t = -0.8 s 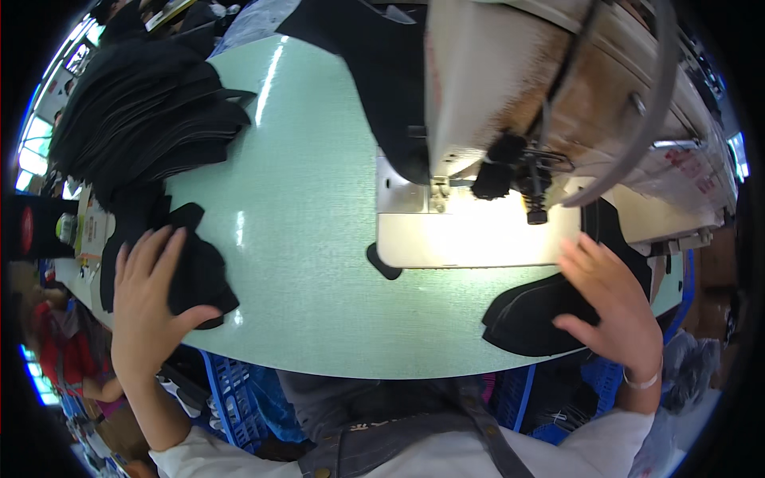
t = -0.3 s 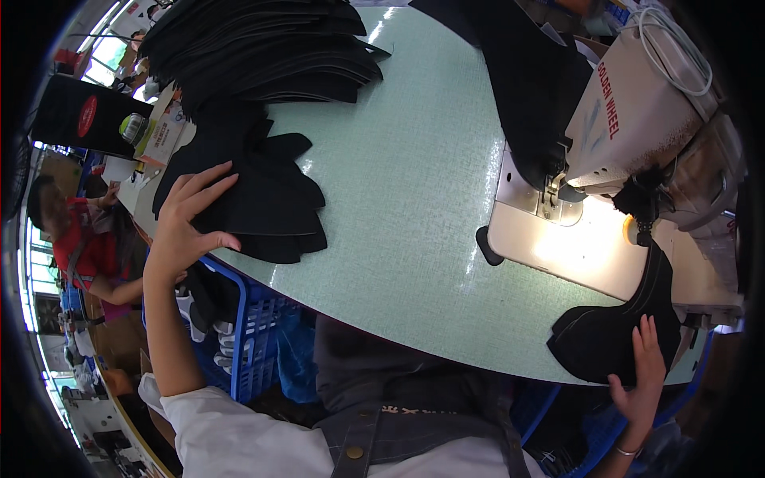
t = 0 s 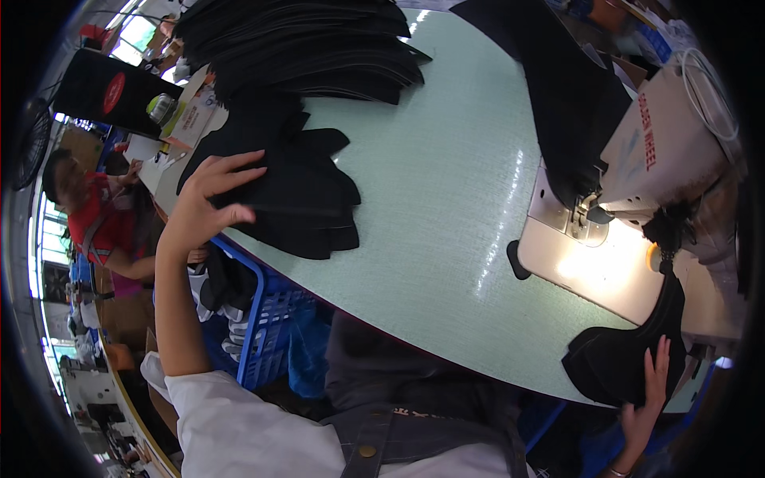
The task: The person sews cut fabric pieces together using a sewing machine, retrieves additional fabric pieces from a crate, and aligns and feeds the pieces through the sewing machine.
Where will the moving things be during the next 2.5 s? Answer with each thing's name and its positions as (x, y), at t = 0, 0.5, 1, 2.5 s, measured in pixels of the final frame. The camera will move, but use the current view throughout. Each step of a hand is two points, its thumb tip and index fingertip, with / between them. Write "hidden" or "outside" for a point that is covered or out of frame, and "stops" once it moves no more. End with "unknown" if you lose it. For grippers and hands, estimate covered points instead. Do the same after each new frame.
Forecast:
black cut fabric piece: (273, 179) (427, 259) (496, 271) (494, 277)
black curved fabric piece: (633, 353) (633, 303) (626, 290) (614, 283)
left hand: (255, 222)/(256, 164) (391, 283)/(449, 230) (495, 313)/(544, 270) (502, 309)/(562, 261)
right hand: (632, 387)/(652, 348) (598, 357)/(595, 324) (572, 317)/(581, 283) (562, 329)/(569, 278)

